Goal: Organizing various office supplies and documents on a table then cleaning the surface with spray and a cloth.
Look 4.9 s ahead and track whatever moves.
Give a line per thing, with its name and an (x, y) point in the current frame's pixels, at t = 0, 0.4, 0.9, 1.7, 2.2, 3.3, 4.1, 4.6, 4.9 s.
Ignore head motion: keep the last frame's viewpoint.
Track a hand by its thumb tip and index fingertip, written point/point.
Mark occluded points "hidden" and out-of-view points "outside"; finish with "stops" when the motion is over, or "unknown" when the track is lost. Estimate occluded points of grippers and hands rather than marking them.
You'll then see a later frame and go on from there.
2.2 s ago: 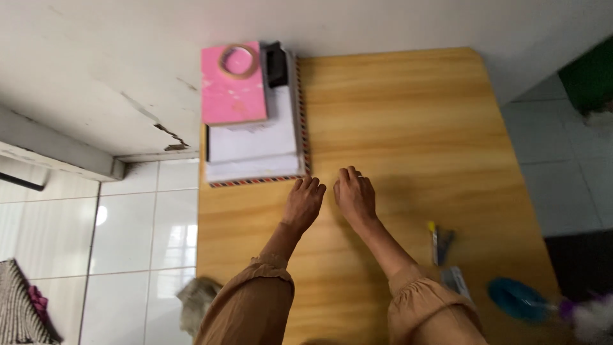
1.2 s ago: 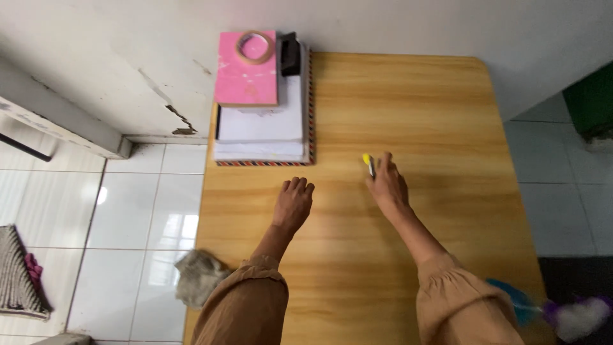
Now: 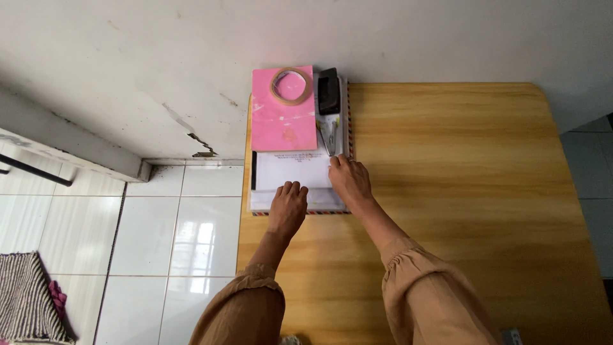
grey Pilot refill box: hidden hidden outside (342, 188) (305, 169) stops
spray bottle with blue liquid: outside outside outside outside outside outside (567, 341) (480, 288) (450, 251)
left hand: (302, 199)/(302, 196) (329, 223)/(331, 216) (392, 276)/(394, 273) (296, 218)/(293, 213) (282, 206)/(280, 203) (450, 289)/(452, 284) (550, 329)/(548, 323) (390, 269)/(388, 270) (375, 251)/(372, 252)
right hand: (331, 169)/(335, 164) (385, 203)/(382, 194) (467, 326)/(485, 303) (338, 194)/(332, 169) (305, 177)/(293, 159) (484, 306)/(491, 306) (567, 332)/(602, 321) (470, 248)/(469, 240) (439, 209)/(439, 208)

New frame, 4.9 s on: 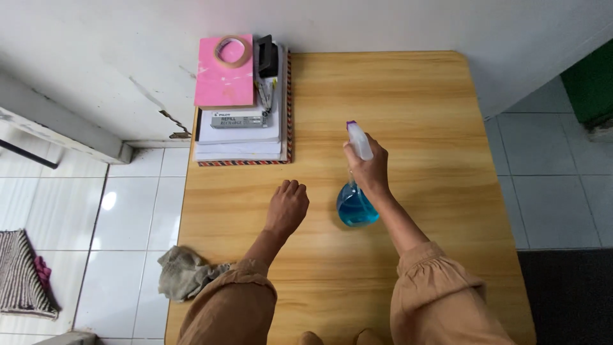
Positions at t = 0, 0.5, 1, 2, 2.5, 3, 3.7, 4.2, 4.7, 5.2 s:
spray bottle with blue liquid: (358, 182) (410, 187) (367, 227) (416, 303) (409, 322) outside (427, 344) outside outside outside
left hand: (304, 194)/(301, 195) (314, 191)/(311, 192) (312, 197)/(309, 197) (319, 260)/(316, 259) (300, 278)/(298, 278) (232, 302)/(230, 303) (271, 285)/(269, 284) (312, 278)/(310, 277) (338, 270)/(336, 269) (316, 266)/(313, 265)
right hand: (346, 143)/(349, 144) (416, 148)/(418, 148) (358, 191)/(362, 194) (407, 268)/(411, 266) (388, 289)/(387, 273) (301, 322)/(304, 315) (404, 309)/(403, 297) (420, 344)/(422, 336) (501, 324)/(501, 316) (413, 319)/(413, 313)

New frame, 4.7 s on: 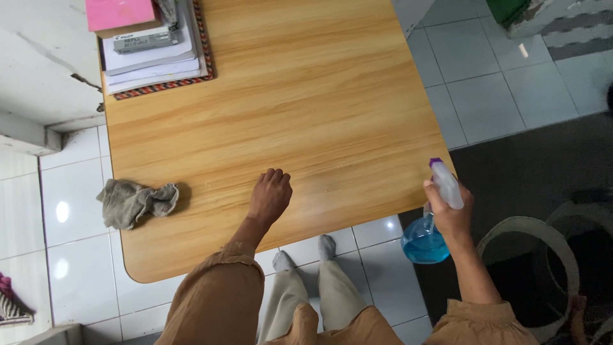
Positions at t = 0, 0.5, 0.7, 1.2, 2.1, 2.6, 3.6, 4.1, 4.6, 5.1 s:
spray bottle with blue liquid: (433, 218) (372, 228) (392, 202) (439, 162) (449, 170) stops
grey cleaning cloth: (135, 202) (135, 202) (135, 202) (135, 202) (142, 203) (184, 162) (248, 86) (230, 38) outside outside
left hand: (287, 185)/(285, 185) (265, 186)/(263, 186) (264, 187)/(263, 187) (290, 187)/(288, 185) (188, 239)/(186, 240) (166, 228)/(164, 230) (238, 128)/(237, 129) (230, 78)/(228, 78) (220, 61)/(219, 60) (220, 62)/(220, 61)
right hand: (426, 184)/(427, 181) (354, 201)/(355, 198) (380, 182)/(387, 167) (441, 146)/(459, 135) (196, 213)/(184, 200) (203, 181)/(188, 171) (251, 109)/(242, 95) (231, 61)/(222, 48) (221, 18)/(215, 6) (306, 7)/outside

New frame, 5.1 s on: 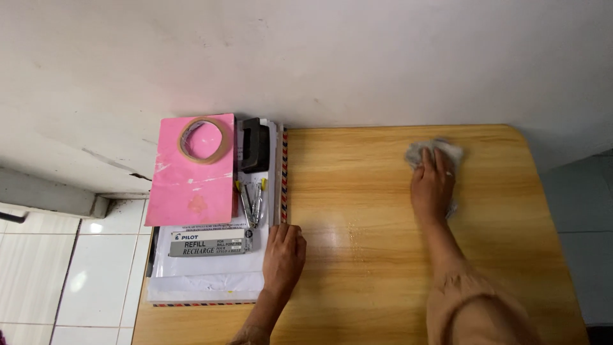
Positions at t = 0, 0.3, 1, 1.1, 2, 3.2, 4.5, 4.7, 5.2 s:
grey cleaning cloth: (434, 158) (370, 194) (498, 152) (529, 168) (368, 267) (234, 283) outside outside outside
left hand: (298, 235)/(298, 233) (301, 231)/(301, 231) (335, 227)/(335, 228) (339, 228)/(339, 228) (307, 302)/(307, 302) outside outside outside outside
right hand: (418, 164)/(421, 151) (358, 204)/(353, 187) (472, 158)/(473, 145) (500, 172)/(507, 158) (357, 279)/(353, 258) (229, 287)/(229, 266) outside outside outside

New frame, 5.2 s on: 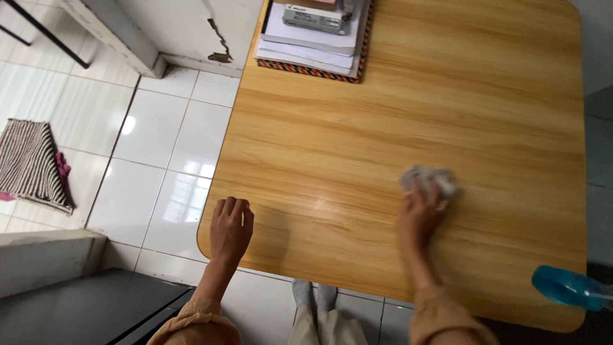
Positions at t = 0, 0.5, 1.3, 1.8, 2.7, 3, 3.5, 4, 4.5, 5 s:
spray bottle with blue liquid: (578, 289) (578, 289) (578, 289) (578, 289) (578, 289) (578, 289) (578, 289) (578, 289) (578, 289) (532, 245)
grey cleaning cloth: (429, 184) (306, 231) (342, 216) (457, 217) (343, 125) (247, 160) (393, 185) (409, 246) (454, 271) (486, 289)
left hand: (247, 205)/(246, 205) (267, 187)/(267, 188) (302, 194)/(301, 194) (276, 198)/(276, 198) (229, 165)/(228, 165) (220, 165)/(220, 164) (278, 203)/(276, 204) (367, 228)/(365, 229) (562, 320)/(561, 278) (580, 268)/(573, 236)
right hand: (410, 194)/(416, 179) (302, 255)/(296, 240) (330, 236)/(325, 217) (432, 221)/(443, 207) (326, 139)/(326, 123) (234, 185)/(232, 175) (381, 203)/(380, 187) (405, 267)/(402, 253) (456, 299)/(461, 286) (465, 300)/(464, 286)

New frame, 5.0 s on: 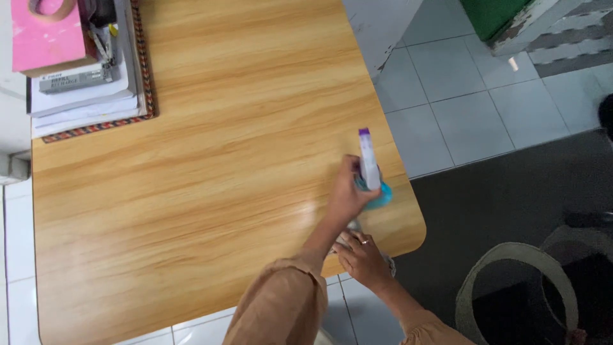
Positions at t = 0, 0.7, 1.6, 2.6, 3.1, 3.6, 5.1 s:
spray bottle with blue liquid: (372, 178) (224, 220) (77, 278) outside outside stops
grey cleaning cloth: (352, 236) (280, 219) (243, 196) (131, 243) (201, 221) (207, 251) (374, 118)
left hand: (381, 187)/(364, 163) (235, 225)/(214, 213) (83, 280)/(56, 272) (13, 270)/outside (37, 296)/(7, 309) (169, 242)/(164, 243) (213, 205)/(210, 208)
right hand: (340, 255)/(335, 243) (275, 244)/(264, 230) (238, 218)/(230, 200) (133, 269)/(126, 262) (204, 245)/(185, 237) (213, 278)/(200, 267) (358, 131)/(358, 117)

